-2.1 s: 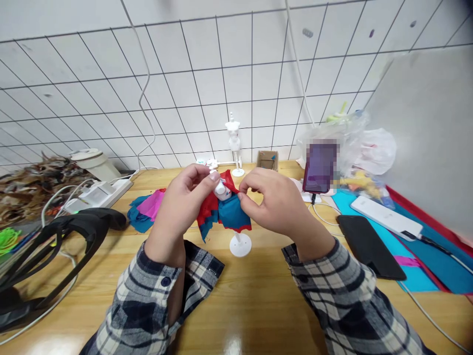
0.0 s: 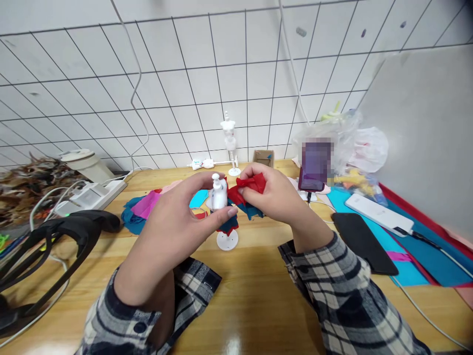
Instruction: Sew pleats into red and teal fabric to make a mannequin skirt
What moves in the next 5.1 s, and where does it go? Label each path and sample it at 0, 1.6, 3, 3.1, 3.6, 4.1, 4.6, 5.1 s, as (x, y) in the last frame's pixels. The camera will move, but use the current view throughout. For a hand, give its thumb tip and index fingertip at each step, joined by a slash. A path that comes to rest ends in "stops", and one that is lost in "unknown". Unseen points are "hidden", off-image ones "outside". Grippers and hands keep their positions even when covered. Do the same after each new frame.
small white mannequin with teal skirt: (222, 209) (216, 182) stops
red and teal pleated fabric: (249, 193) (249, 252) (237, 259) (238, 259) (237, 258) (238, 259) (241, 262) (243, 265)
right hand: (241, 191)/(240, 185) (258, 237)/(250, 219) (260, 239)/(254, 238) (262, 240)/(255, 239) (261, 242)/(256, 242) (260, 244)/(257, 243) (265, 244)/(258, 245) (269, 251)/(259, 254)

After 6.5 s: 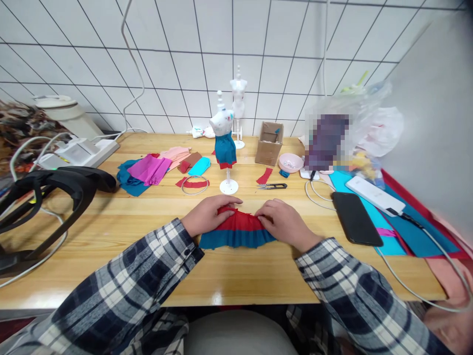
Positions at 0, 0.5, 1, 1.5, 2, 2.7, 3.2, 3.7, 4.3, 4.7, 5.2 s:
red and teal pleated fabric: (236, 230) (223, 217) (229, 200) (235, 203) (229, 201) (234, 209) (233, 205) (232, 209) (219, 191) stops
black thread snips: (273, 185) (273, 185) (273, 185) (267, 186) (276, 184) (261, 196) (261, 197) (263, 196) (251, 212) (240, 207) (248, 212)
left hand: (233, 211)/(241, 202) (206, 298)/(211, 311) (231, 203)/(239, 203) (236, 211)/(238, 202) (233, 206)/(232, 196) (230, 206)/(241, 210) (237, 216)/(243, 205) (220, 195)/(240, 199) (227, 199)/(224, 189) (229, 201)/(226, 187) (230, 202)/(228, 187)
right hand: (261, 217)/(257, 218) (240, 202)/(238, 204) (243, 195)/(241, 197) (273, 191)/(270, 186) (269, 191)/(270, 191) (243, 205)/(250, 205) (243, 204)/(249, 206) (244, 205)/(251, 207) (249, 196)/(243, 211) (241, 204)/(235, 214) (244, 200)/(239, 215)

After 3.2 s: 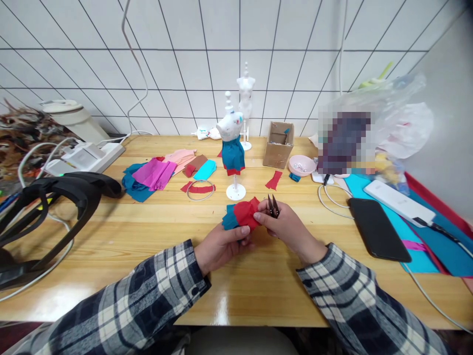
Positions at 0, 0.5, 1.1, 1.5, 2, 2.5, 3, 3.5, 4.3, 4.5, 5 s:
red and teal pleated fabric: (242, 215) (241, 219) (227, 199) (224, 198) (225, 198) (226, 199) (227, 199) (226, 200) stops
black thread snips: (273, 207) (275, 205) (262, 222) (250, 217) (259, 223) (256, 223) (254, 222) (254, 227) stops
left hand: (247, 227)/(252, 214) (228, 204)/(250, 208) (236, 209)/(232, 196) (238, 210)/(234, 194) (239, 211)/(236, 194) (240, 213)/(238, 197) (238, 210)/(238, 197) (240, 213)/(239, 199) unknown
right hand: (253, 214)/(259, 215) (254, 215)/(261, 216) (259, 204)/(252, 220) (250, 214)/(243, 224) (253, 209)/(248, 224) (252, 210)/(247, 225) (250, 211)/(250, 228) stops

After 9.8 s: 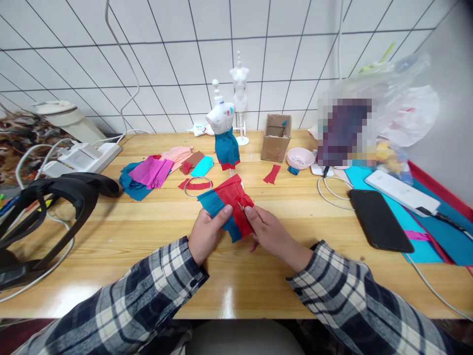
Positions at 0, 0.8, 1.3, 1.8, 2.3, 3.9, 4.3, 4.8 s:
red and teal pleated fabric: (225, 205) (227, 204) (227, 203) (227, 199) (227, 199) (223, 196) (223, 195) (227, 201)
left hand: (231, 206)/(234, 199) (234, 207)/(235, 202) (235, 208)/(235, 198) (241, 212)/(239, 202) (239, 213)/(239, 201) (234, 208)/(234, 201) (234, 208)/(234, 200) (219, 199)/(231, 197)

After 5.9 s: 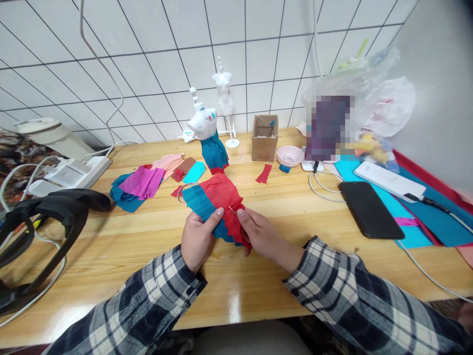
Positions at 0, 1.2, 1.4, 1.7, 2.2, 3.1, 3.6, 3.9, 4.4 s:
red and teal pleated fabric: (215, 204) (217, 205) (217, 205) (217, 205) (216, 205) (219, 208) (221, 211) stops

